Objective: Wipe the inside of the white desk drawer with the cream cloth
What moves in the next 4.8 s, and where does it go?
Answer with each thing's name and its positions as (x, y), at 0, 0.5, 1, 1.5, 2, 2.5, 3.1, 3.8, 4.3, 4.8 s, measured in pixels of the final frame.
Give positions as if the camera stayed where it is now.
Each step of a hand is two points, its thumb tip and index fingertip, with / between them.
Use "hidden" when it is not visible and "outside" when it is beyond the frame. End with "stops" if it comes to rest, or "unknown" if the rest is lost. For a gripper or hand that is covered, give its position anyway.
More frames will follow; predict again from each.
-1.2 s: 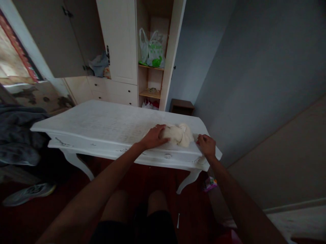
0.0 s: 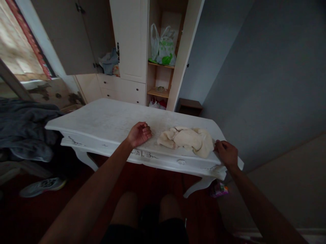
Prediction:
white desk drawer: (181, 162) (181, 162) (181, 162) (181, 162) (181, 162) (181, 162) (181, 162) (179, 186) (181, 196) (180, 197)
left hand: (146, 124)/(144, 126) (149, 129)/(150, 125) (152, 131)/(154, 125) (151, 129)/(153, 125) (151, 129)/(152, 127) (162, 159)/(162, 157) (180, 160)/(184, 161) (180, 213)/(186, 223) (186, 240)/outside (182, 243)/outside
right hand: (217, 141)/(215, 147) (217, 141)/(215, 147) (218, 141)/(215, 147) (218, 141)/(215, 147) (218, 141)/(215, 147) (218, 141)/(215, 148) (218, 141)/(215, 147) (218, 140)/(215, 146) (215, 141)/(214, 147) (209, 130)/(210, 129)

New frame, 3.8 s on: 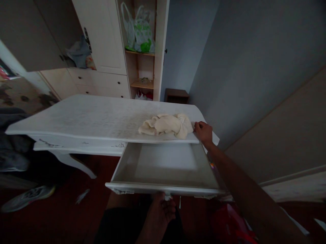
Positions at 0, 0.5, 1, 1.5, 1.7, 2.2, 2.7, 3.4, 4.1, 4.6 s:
cream cloth: (167, 125) (167, 125) (167, 125) (158, 127) (151, 136) (168, 161) (168, 156) (142, 154) (137, 183) (183, 193)
white desk drawer: (165, 169) (167, 177) (167, 179) (165, 179) (165, 181) (165, 182) (164, 182) (168, 179) stops
left hand: (166, 191)/(171, 198) (170, 211)/(175, 217) (169, 214)/(172, 218) (170, 214)/(171, 217) (168, 215)/(171, 218) (165, 218)/(172, 221) (165, 217)/(171, 219) (169, 214)/(173, 218) (168, 215)/(172, 217) (170, 217)/(174, 220)
right hand: (196, 123)/(195, 129) (194, 124)/(194, 129) (187, 113)/(189, 113) (165, 131)/(166, 123) (163, 139)/(161, 132) (178, 165)/(172, 155) (173, 161)/(178, 147) (134, 160)/(139, 145) (137, 197)/(134, 194) (194, 197)/(190, 197)

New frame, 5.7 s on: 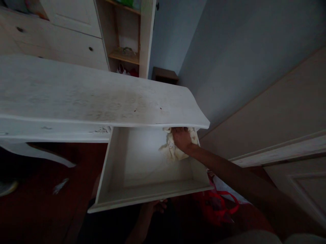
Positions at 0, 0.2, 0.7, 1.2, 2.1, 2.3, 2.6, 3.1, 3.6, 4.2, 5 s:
cream cloth: (177, 144) (171, 145) (141, 138) (122, 142) (115, 155) (109, 166) (106, 186) (164, 179) (182, 153) (181, 142) (177, 162)
white desk drawer: (152, 167) (155, 165) (159, 165) (161, 163) (163, 162) (163, 163) (161, 163) (153, 162) (152, 165) (150, 166) (154, 163)
left hand: (164, 196)/(165, 197) (163, 196)/(164, 197) (162, 197)/(164, 198) (165, 195)/(167, 194) (162, 196)/(167, 195) (160, 196)/(166, 195) (160, 195)/(164, 197) (160, 193)/(159, 192) (160, 195)/(160, 194) stops
right hand: (176, 133)/(173, 130) (178, 139)/(173, 128) (150, 134)/(152, 123) (122, 140)/(120, 127) (120, 150)/(116, 130) (109, 163)/(99, 151) (106, 204)/(88, 202) (169, 201)/(156, 191) (187, 161)/(180, 159) (175, 134)/(174, 130) unknown

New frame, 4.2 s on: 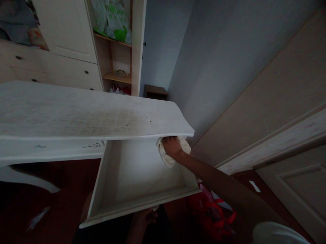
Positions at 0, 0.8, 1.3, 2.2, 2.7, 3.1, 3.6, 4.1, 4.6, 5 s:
cream cloth: (171, 150) (169, 170) (167, 185) (121, 157) (112, 158) (119, 156) (147, 153) (166, 153) (174, 183) (147, 191)
white desk drawer: (143, 178) (147, 174) (149, 174) (153, 175) (153, 174) (153, 174) (151, 173) stops

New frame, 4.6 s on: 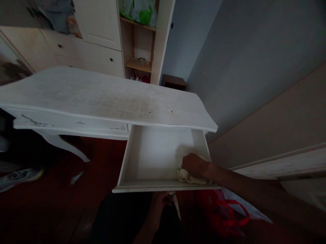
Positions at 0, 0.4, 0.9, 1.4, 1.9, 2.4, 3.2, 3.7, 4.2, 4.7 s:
cream cloth: (191, 174) (165, 175) (138, 167) (142, 158) (148, 157) (161, 148) (199, 76) (191, 83) (180, 113) (184, 107)
left hand: (169, 189)/(171, 191) (169, 190)/(170, 191) (169, 192)/(170, 192) (170, 193)/(169, 193) (169, 192)/(170, 191) (169, 192)/(170, 191) (166, 186)/(168, 182) (169, 191)/(168, 191) stops
right hand: (188, 166)/(187, 168) (162, 173)/(158, 171) (139, 159)/(137, 155) (139, 176)/(133, 164) (132, 180)/(135, 180) (149, 147)/(143, 144) (226, 39)/(223, 16) (204, 57)/(201, 42) (183, 132)/(175, 110) (185, 112)/(179, 105)

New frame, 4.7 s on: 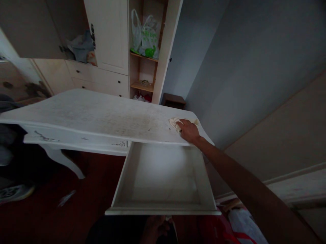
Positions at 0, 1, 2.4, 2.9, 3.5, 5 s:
cream cloth: (181, 125) (183, 125) (183, 125) (182, 126) (182, 126) (192, 165)
white desk drawer: (164, 180) (167, 175) (166, 148) stops
left hand: (163, 213)/(167, 216) (163, 208)/(169, 212) (165, 146)/(167, 149) (164, 145)/(167, 149) (163, 143)/(162, 147) (130, 120)/(127, 123)
right hand: (182, 129)/(176, 122) (187, 129)/(190, 121) (187, 130)/(190, 122) (187, 130)/(190, 122) (187, 130)/(190, 122) (198, 170)/(201, 163)

